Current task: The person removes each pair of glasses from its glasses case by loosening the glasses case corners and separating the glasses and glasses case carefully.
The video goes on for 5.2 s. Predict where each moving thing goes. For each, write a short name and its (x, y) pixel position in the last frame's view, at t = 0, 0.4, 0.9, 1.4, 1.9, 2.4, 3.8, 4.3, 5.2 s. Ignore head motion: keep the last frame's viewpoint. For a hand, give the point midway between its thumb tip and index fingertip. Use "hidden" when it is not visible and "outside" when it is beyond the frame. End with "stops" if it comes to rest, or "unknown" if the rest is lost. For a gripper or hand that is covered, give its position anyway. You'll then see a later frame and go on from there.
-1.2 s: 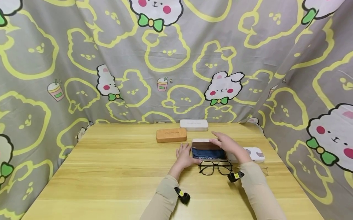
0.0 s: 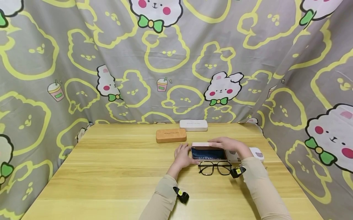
left hand: (196, 154) (196, 155) (196, 156) (196, 155) (196, 155) (196, 155) (196, 156) (193, 153) (188, 140)
right hand: (209, 144) (209, 146) (209, 148) (209, 151) (209, 153) (209, 154) (210, 155) (212, 152) (212, 139)

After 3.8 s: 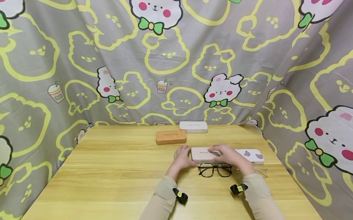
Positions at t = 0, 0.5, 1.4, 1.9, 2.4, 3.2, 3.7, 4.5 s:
left hand: (195, 157) (193, 155) (188, 141) (188, 132) (188, 127) (188, 123) (189, 125) (188, 126)
right hand: (210, 157) (212, 153) (212, 141) (209, 133) (204, 126) stops

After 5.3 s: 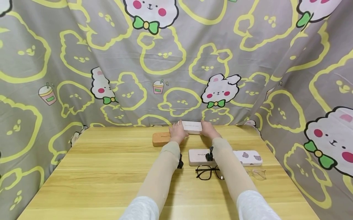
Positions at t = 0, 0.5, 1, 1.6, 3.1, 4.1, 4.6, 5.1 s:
white glasses case with lettering: (191, 127) (191, 125) (191, 124) (189, 124) (174, 130) (167, 139) (167, 145) (168, 149)
left hand: (185, 127) (183, 124) (183, 123) (180, 123) (166, 130) (159, 140) (158, 145) (158, 150)
right hand: (202, 127) (201, 126) (201, 125) (199, 126) (186, 130) (180, 140) (180, 144) (180, 150)

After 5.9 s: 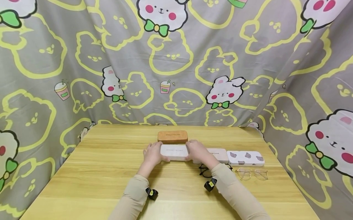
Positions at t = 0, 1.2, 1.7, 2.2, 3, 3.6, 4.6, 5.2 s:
right hand: (186, 155) (187, 158) (185, 153) (178, 151) (176, 155) stops

